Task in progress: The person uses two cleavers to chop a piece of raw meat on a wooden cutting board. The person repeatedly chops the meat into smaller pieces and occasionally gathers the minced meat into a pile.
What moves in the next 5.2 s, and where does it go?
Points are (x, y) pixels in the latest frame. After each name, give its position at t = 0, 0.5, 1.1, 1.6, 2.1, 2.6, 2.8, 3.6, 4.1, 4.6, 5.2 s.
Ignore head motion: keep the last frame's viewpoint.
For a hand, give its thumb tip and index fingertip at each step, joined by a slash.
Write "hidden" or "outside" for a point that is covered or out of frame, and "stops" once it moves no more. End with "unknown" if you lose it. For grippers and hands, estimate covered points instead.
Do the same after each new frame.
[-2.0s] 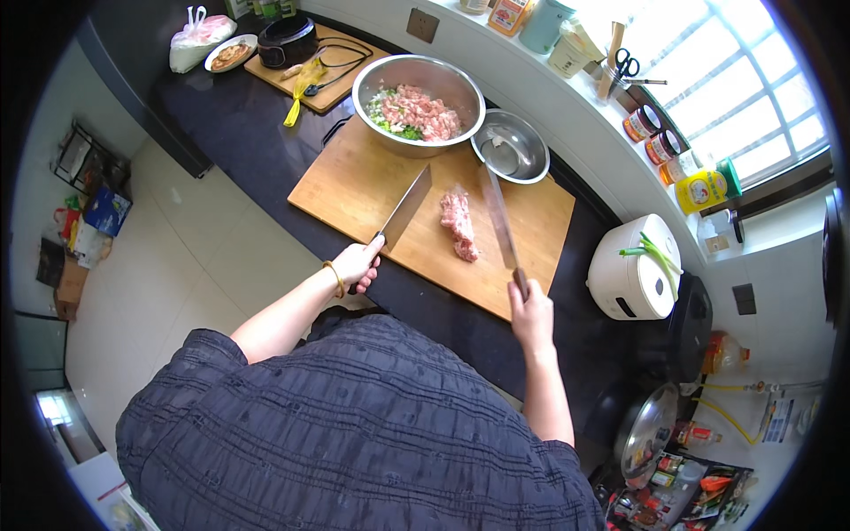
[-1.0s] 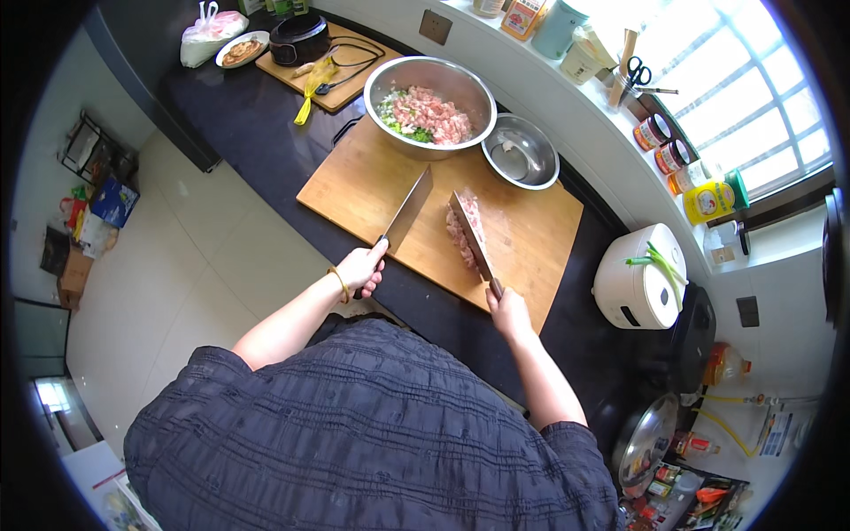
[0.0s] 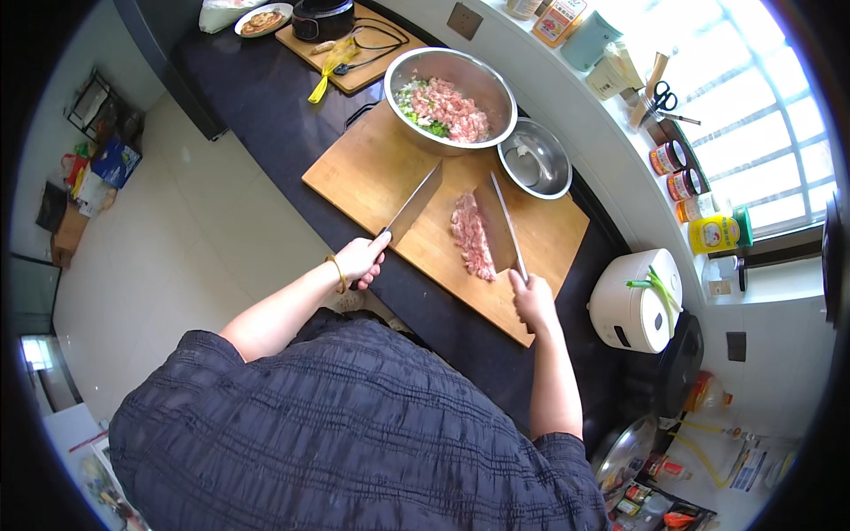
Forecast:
black-handled cleaver: (412, 210) (417, 210) (449, 186) (446, 225) (432, 215) (424, 221) (426, 223) (428, 225) (431, 214) (449, 221) (426, 217)
wooden-handled cleaver: (502, 234) (503, 237) (528, 325) (499, 253) (487, 230) (539, 219) (500, 252) (516, 218) (525, 251) (522, 250) (493, 239)
left hand: (391, 233)/(379, 260) (394, 232)/(382, 260) (429, 203)/(404, 221) (421, 237)/(397, 257) (404, 234)/(388, 259) (398, 242)/(382, 266) (401, 245)/(385, 270) (404, 247)/(388, 273) (409, 236)/(392, 262) (424, 234)/(396, 254) (403, 238)/(386, 264)
right hand: (510, 273)/(516, 291) (511, 273)/(517, 284) (519, 360)/(498, 370) (485, 282)/(470, 297) (482, 277)/(484, 282) (529, 278)/(533, 281) (502, 291)/(511, 300) (514, 266)/(521, 278) (535, 302)/(540, 313) (526, 302)/(525, 314) (506, 278)/(516, 288)

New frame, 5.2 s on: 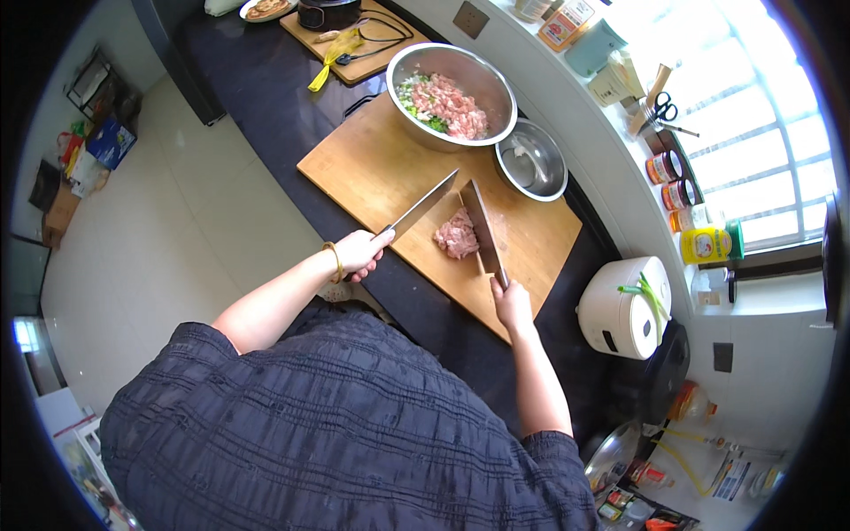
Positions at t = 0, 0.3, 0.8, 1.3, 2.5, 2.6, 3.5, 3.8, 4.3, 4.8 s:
black-handled cleaver: (417, 211) (416, 214) (416, 211) (413, 211) (402, 208) (401, 210) (399, 209) (398, 208) (399, 205) (406, 204)
wooden-handled cleaver: (482, 236) (485, 240) (508, 214) (494, 237) (479, 246) (476, 245) (507, 265) (510, 276) (549, 302) (549, 302)
left hand: (393, 231)/(374, 256) (393, 232)/(374, 258) (392, 230)/(373, 257) (391, 231)/(372, 258) (378, 228)/(362, 256) (378, 230)/(362, 257) (372, 228)/(356, 254) (371, 227)/(355, 254) (365, 224)/(347, 249) (379, 224)/(360, 249)
right hand: (494, 276)/(504, 287) (491, 279)/(500, 290) (504, 268)/(512, 278) (502, 279)/(508, 295) (487, 287)/(495, 294) (482, 289)/(490, 299) (493, 314)/(508, 314) (494, 327)/(508, 324) (616, 325)/(691, 238) outside/(656, 528)

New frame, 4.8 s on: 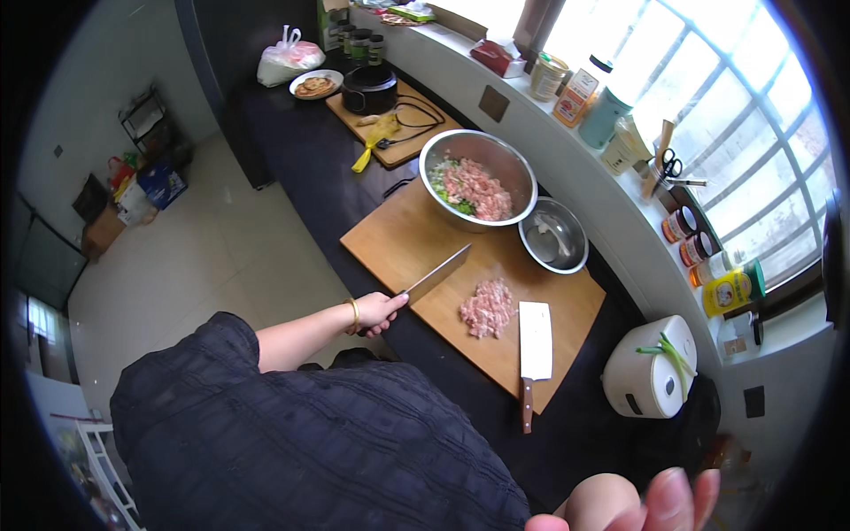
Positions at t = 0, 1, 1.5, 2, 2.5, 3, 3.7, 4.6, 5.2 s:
black-handled cleaver: (432, 279) (429, 280) (428, 280) (428, 279) (415, 277) (414, 277) (431, 274) stops
wooden-handled cleaver: (535, 349) (525, 325) (521, 307) (502, 324) (474, 356) (513, 323) (531, 307) (510, 318) (511, 320)
right hand: outside/(608, 520) (520, 374)/(526, 374) (520, 348)/(527, 357) (507, 363)/(517, 367) (504, 392)/(515, 393) (521, 357)/(523, 374) (524, 349)/(528, 355) (509, 354)/(517, 362) (518, 356)/(526, 363)

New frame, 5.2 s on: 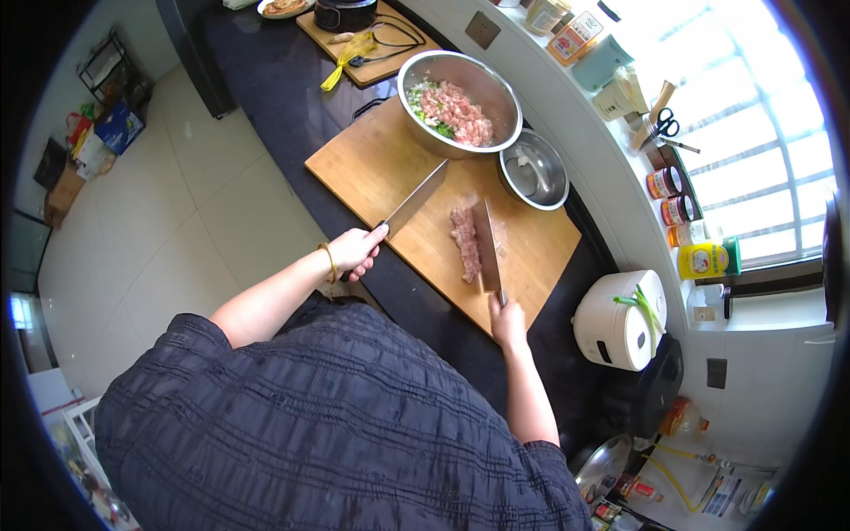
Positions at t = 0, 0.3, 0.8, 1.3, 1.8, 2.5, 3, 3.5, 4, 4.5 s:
black-handled cleaver: (410, 206) (411, 204) (411, 206) (414, 208) (403, 209) (417, 211) (426, 210) (429, 210) (420, 207) (419, 207)
wooden-handled cleaver: (487, 254) (490, 252) (515, 230) (504, 242) (476, 267) (500, 258) (500, 251) (516, 238) (501, 245) (493, 265)
portion of raw pink meat: (467, 242) (467, 242) (467, 242) (467, 242) (467, 242) (474, 223) (481, 242) stops
right hand: (494, 292)/(501, 300) (492, 293)/(502, 305) (513, 275)/(515, 286) (510, 278)/(515, 297) (492, 314)/(508, 320) (507, 294)/(509, 314) (500, 290)/(510, 298) (509, 283)/(513, 290) (501, 289)/(508, 297) (492, 308)/(499, 316)

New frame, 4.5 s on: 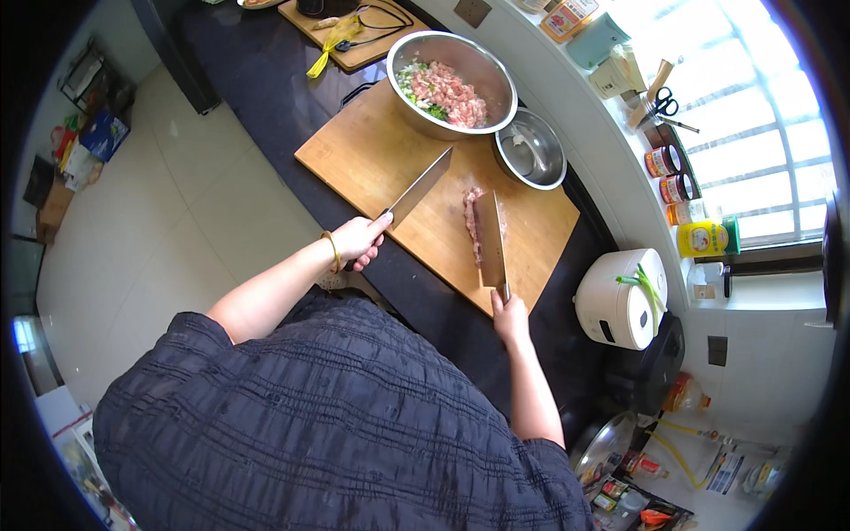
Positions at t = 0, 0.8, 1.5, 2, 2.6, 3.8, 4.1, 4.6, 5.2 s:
black-handled cleaver: (416, 192) (419, 201) (464, 233) (459, 190) (450, 196) (443, 189) stops
wooden-handled cleaver: (493, 248) (505, 257) (521, 268) (508, 292) (507, 266) (500, 256) (509, 259) (504, 256) (502, 253)
left hand: (392, 214)/(376, 242) (395, 221)/(380, 249) (424, 253)/(402, 276) (432, 203)/(407, 220) (420, 202)/(393, 214) (414, 190)/(386, 205) stops
right hand: (494, 291)/(501, 299) (512, 303)/(514, 308) (514, 309)/(505, 324) (490, 327)/(480, 334) (478, 291)/(464, 299) (471, 269)/(460, 280) (469, 270)/(460, 283) (475, 264)/(464, 275) (470, 262)/(461, 273)

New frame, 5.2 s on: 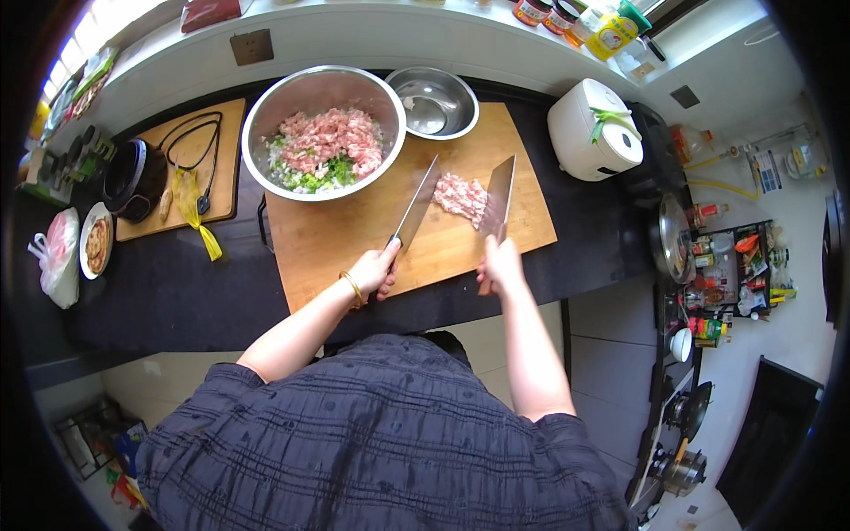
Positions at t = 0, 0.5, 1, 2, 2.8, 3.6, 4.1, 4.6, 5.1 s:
wooden-handled cleaver: (498, 207) (490, 212) (508, 189) (495, 199) (480, 197) (487, 212) (470, 213) (481, 195) (472, 206)
right hand: (486, 238)/(487, 250) (484, 236)/(485, 246) (489, 232)/(490, 244) (483, 233)/(485, 243) (479, 230)/(481, 239) (483, 259)/(482, 269) (462, 262)/(467, 266) (472, 245)/(473, 259) (466, 252)/(468, 265)

